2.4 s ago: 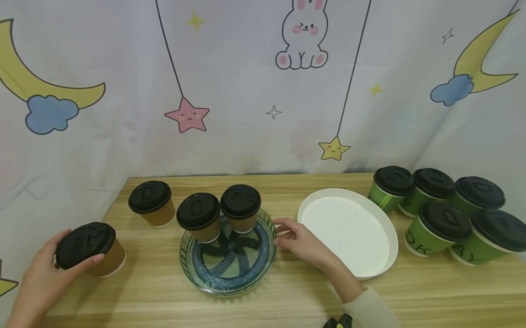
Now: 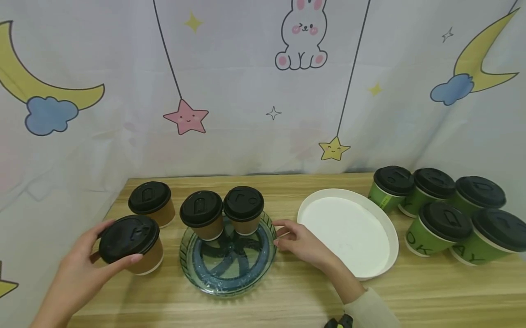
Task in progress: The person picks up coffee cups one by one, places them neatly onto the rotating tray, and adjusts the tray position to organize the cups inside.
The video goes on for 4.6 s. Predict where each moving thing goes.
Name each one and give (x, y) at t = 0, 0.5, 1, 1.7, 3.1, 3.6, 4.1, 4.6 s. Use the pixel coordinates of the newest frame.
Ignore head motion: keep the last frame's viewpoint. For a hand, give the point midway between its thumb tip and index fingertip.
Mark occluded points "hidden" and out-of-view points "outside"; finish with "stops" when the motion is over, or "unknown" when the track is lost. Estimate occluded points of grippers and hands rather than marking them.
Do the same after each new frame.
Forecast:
brown paper coffee cup with black lid: (133, 244) (143, 243) (153, 243) (170, 244) (189, 247) (193, 251) (195, 254) (196, 256)
left hand: (125, 233) (136, 232) (149, 233) (165, 233) (186, 239) (190, 244) (193, 245) (194, 247)

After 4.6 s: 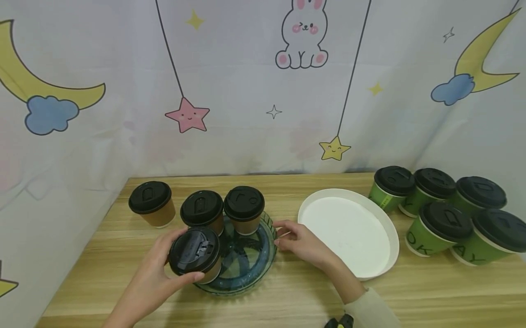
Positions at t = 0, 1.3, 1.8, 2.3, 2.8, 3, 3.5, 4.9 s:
brown paper coffee cup with black lid: (196, 255) (197, 255) (196, 255) (196, 254) (196, 254) (196, 254) (196, 254) (192, 243)
left hand: (194, 246) (193, 246) (189, 244) (183, 238) (172, 230) (167, 226) (160, 222) (144, 213)

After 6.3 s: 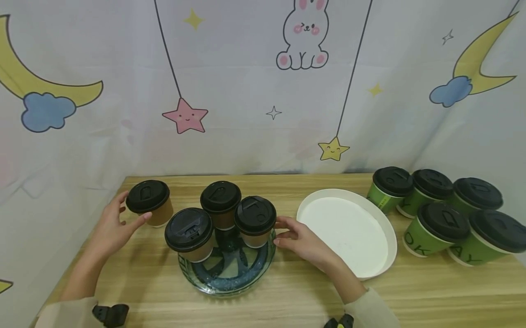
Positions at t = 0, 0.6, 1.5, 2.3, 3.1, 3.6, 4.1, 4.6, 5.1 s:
brown paper coffee cup with black lid: (150, 202) (150, 203) (150, 203) (150, 204) (146, 209) (139, 216) (136, 219) (135, 227) (132, 234)
left hand: (137, 199) (140, 194) (142, 192) (140, 192) (135, 198) (128, 206) (126, 211) (124, 219) (121, 226)

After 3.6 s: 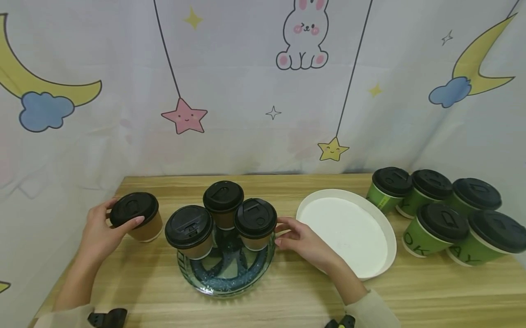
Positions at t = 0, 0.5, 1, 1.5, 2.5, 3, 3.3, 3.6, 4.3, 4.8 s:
brown paper coffee cup with black lid: (138, 216) (135, 219) (134, 227) (131, 234) (134, 250) (141, 258) (143, 262) (149, 264) (171, 268) (188, 263)
left hand: (127, 206) (125, 211) (123, 219) (120, 226) (122, 243) (129, 251) (133, 255) (140, 258) (165, 259) (182, 257)

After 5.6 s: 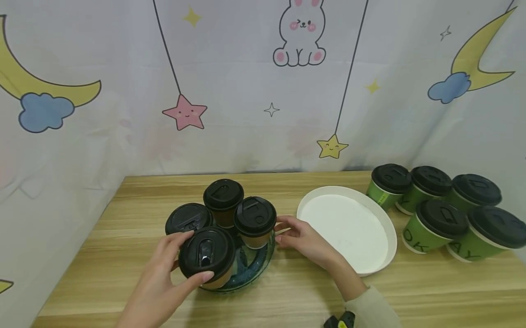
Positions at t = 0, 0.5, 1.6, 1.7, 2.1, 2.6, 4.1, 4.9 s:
brown paper coffee cup with black lid: (209, 258) (215, 257) (220, 259) stops
green glass rotating tray: (237, 257) (245, 260) (249, 260) (250, 260) (250, 260) (250, 260) (226, 254) (226, 254)
left hand: (202, 247) (209, 247) (214, 249) (214, 249) (215, 249) (213, 249) (216, 233) (254, 225)

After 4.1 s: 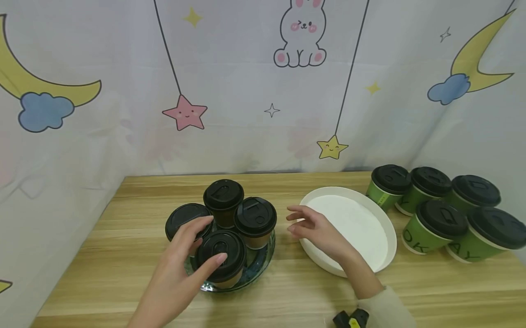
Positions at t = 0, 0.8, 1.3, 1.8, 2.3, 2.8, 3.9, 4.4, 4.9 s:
left hand: (217, 233) (255, 226) (281, 228) (300, 235) (301, 235) (302, 234) (299, 231) unknown
right hand: (283, 217) (299, 212) (307, 213) (311, 214) (315, 216) (318, 218) (339, 228) (351, 223) (362, 221)

